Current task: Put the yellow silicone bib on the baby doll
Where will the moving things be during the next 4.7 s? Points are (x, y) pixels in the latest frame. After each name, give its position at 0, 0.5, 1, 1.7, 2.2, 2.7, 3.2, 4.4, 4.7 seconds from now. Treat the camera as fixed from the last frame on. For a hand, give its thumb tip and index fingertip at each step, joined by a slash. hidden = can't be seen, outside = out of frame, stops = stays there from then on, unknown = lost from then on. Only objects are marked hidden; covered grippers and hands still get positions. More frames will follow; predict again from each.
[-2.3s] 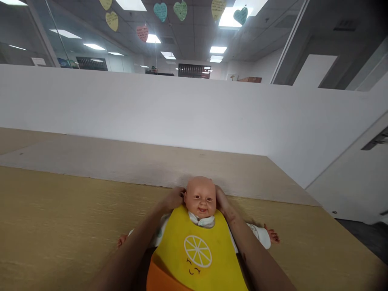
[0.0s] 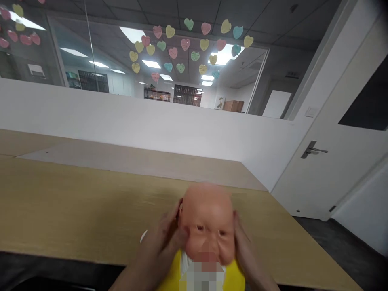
baby doll in white pajamas: (206, 251) outside outside outside outside outside outside outside outside
yellow silicone bib with orange pocket: (205, 283) outside outside outside outside outside outside outside outside
left hand: (184, 229)/(183, 202) outside outside outside outside outside outside outside outside

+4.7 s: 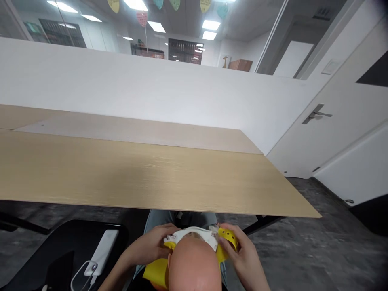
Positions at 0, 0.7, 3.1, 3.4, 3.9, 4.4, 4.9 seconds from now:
baby doll in white pajamas: (194, 259) (194, 242) (193, 153) stops
yellow silicone bib with orange pocket: (159, 272) (162, 256) (191, 174) (192, 170) (191, 169) (192, 168) (196, 164)
left hand: (177, 257)/(188, 239) (182, 232)/(189, 225) unknown
right hand: (219, 237)/(218, 229) (212, 238)/(207, 228) (212, 143)/(210, 144) (212, 138)/(213, 134) (209, 136)/(212, 136) (203, 139)/(203, 142) (208, 141)/(209, 147)

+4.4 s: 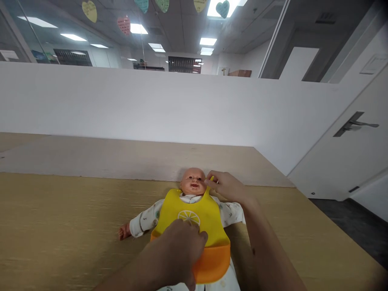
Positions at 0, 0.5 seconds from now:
yellow silicone bib with orange pocket: (192, 229) (197, 216)
left hand: (195, 286)/(197, 252) (218, 250)/(216, 248)
right hand: (206, 181)/(207, 184) (213, 176)/(216, 184)

